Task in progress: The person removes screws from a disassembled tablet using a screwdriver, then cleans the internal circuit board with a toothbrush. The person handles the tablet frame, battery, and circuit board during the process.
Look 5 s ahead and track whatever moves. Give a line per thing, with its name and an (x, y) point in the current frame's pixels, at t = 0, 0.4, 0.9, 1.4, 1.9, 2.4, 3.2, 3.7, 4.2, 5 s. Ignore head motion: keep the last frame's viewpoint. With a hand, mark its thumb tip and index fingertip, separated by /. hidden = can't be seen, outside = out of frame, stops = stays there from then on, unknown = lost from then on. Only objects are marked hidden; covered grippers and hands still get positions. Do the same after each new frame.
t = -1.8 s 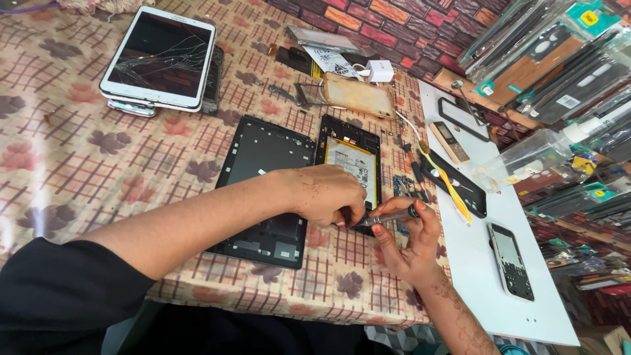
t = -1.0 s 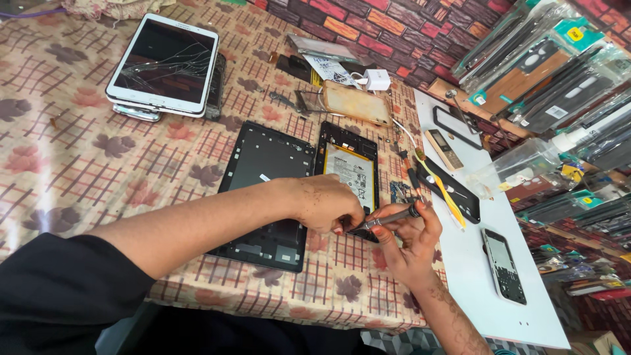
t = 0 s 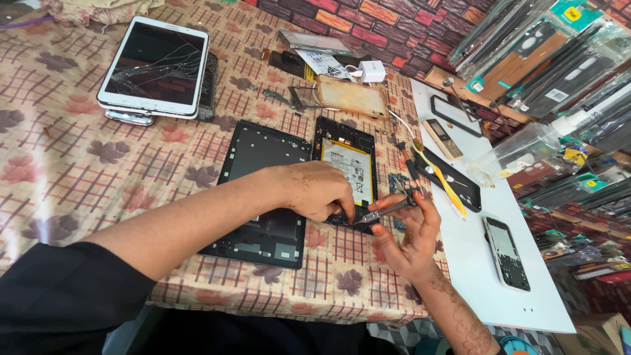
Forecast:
silver precision screwdriver: (385, 210) (383, 212) (389, 208) (393, 204) (389, 196) (381, 201) (350, 177) (357, 186) (367, 181) (368, 192)
left hand: (333, 214)/(351, 222) (325, 219)/(342, 223) (328, 217)/(342, 221) (344, 225)/(348, 223) (281, 184)/(288, 176) (280, 194)/(291, 190) (273, 210)/(282, 196) (282, 214)/(285, 193) (281, 209)/(288, 195) (288, 205)/(288, 192)
right hand: (379, 226)/(414, 197) (376, 224)/(411, 194) (385, 216)/(420, 179) (390, 213)/(432, 177) (382, 207)/(420, 170) (374, 213)/(408, 181) (342, 205)/(346, 147) (357, 194)/(368, 154) (364, 191)/(384, 145) (364, 197)/(385, 167)

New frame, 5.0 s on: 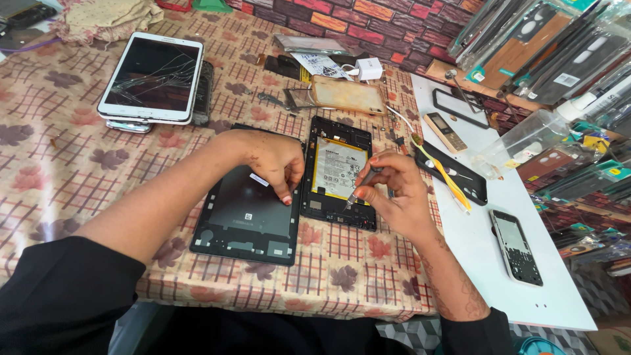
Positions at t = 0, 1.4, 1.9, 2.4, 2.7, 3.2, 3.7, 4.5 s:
left hand: (285, 205)/(285, 192) (326, 198)/(327, 184) (332, 211)/(336, 208) (332, 213)/(336, 209) (331, 212)/(336, 209) (332, 212)/(336, 209) (333, 214)/(337, 209) (311, 196)/(316, 189)
right hand: (357, 192)/(375, 161) (357, 185)/(373, 157) (361, 183)/(375, 152) (365, 180)/(372, 153) (367, 182)/(375, 155) (361, 184)/(372, 157) (369, 180)/(379, 155) (370, 182)/(383, 161)

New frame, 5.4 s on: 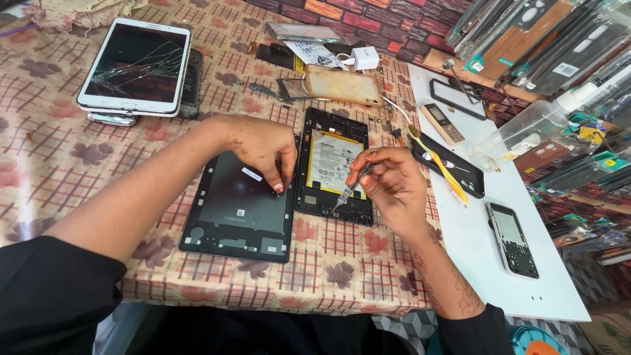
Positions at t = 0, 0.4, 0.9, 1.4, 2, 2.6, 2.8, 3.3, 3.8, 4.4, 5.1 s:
silver precision screwdriver: (351, 187) (349, 190) (348, 188) (349, 184) (350, 182) (351, 182) (351, 183) (352, 183) (358, 177) (365, 169) (339, 182)
left hand: (276, 193)/(285, 186) (275, 194)/(286, 187) (268, 192)/(276, 185) (273, 193)/(279, 185) (278, 202)/(270, 181) (299, 187)/(283, 172) (313, 179)/(294, 165) (327, 175)/(303, 165) (323, 210)/(334, 200) (297, 184)/(305, 176) (285, 190)/(294, 183)
right hand: (361, 179)/(371, 160) (355, 188)/(357, 165) (354, 189)/(359, 160) (354, 185)/(367, 152) (355, 183)/(368, 154) (357, 181)/(372, 149) (355, 186)/(370, 153) (355, 182)/(372, 153) (369, 171)/(386, 146) (374, 164)/(404, 143) (353, 180)/(382, 166)

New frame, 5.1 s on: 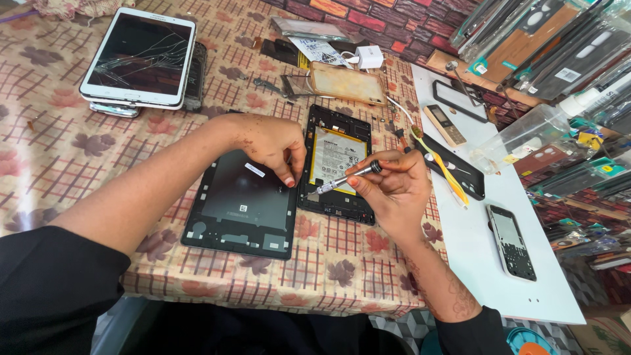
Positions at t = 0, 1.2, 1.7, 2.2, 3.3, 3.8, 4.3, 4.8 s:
silver precision screwdriver: (343, 180) (329, 177) (331, 177) (317, 163) (318, 165) (317, 164) (316, 167) (316, 169)
left hand: (288, 187)/(296, 181) (280, 194)/(294, 191) (284, 188)/(295, 183) (284, 193)/(289, 181) (280, 188)/(285, 177) (286, 183)/(287, 178) (285, 189)/(289, 179) (298, 189)/(277, 174)
right hand: (357, 179)/(387, 166) (324, 194)/(356, 160) (323, 193)/(353, 155) (309, 174)/(329, 129) (319, 176)/(337, 127) (312, 178)/(336, 125) (312, 181)/(337, 133) (315, 179)/(334, 132)

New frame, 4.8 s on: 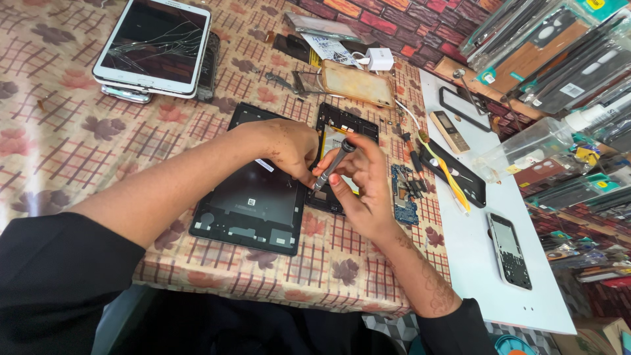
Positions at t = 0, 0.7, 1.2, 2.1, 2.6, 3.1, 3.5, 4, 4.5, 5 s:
silver precision screwdriver: (330, 170) (329, 170) (331, 170) (330, 171) (331, 169) (333, 169) (335, 170) (334, 169) (339, 168) (368, 160)
left hand: (308, 188)/(287, 172) (309, 188)/(289, 173) (310, 189)/(285, 168) (310, 189)/(289, 170) (310, 189)/(287, 170) (311, 190)/(291, 173) (313, 189)/(290, 173) (302, 190)/(309, 178) (304, 200)/(309, 189) (298, 186)/(305, 181)
right hand: (328, 180)/(352, 134) (325, 176)/(340, 142) (331, 176)/(350, 138) (329, 182)/(346, 143) (325, 179)/(348, 141) (328, 175)/(353, 135) (332, 174)/(354, 135) (333, 174)/(364, 132) (340, 171)/(374, 130) (370, 154)/(390, 114)

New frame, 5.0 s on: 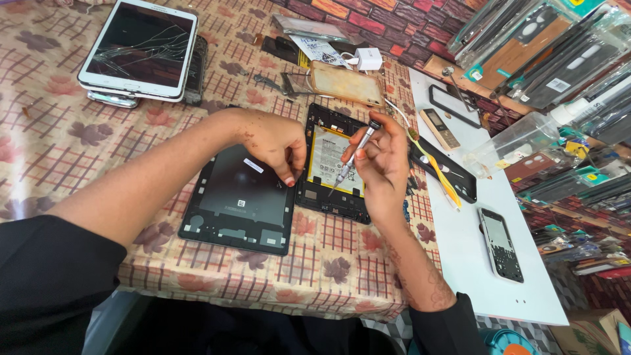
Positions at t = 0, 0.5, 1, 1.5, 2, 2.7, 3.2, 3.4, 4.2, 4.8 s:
silver precision screwdriver: (353, 158) (349, 162) (347, 162) (346, 163) (347, 165) (346, 168) (345, 169) (344, 168) (358, 159) (369, 156)
left hand: (286, 187)/(293, 181) (275, 186)/(286, 182) (274, 187)/(283, 184) (274, 188)/(281, 182) (279, 185)/(282, 177) (312, 205)/(306, 184) (318, 213)/(313, 189) (314, 214)/(311, 193) (327, 213)/(325, 187) (316, 216)/(319, 194)
right hand: (355, 152)/(373, 112) (354, 161)/(360, 120) (352, 155)/(358, 121) (351, 155)/(357, 122) (352, 155)/(357, 125) (351, 161)/(356, 128) (350, 161)/(353, 130) (349, 162)/(352, 125) (366, 146)/(375, 117) (382, 139)/(390, 116)

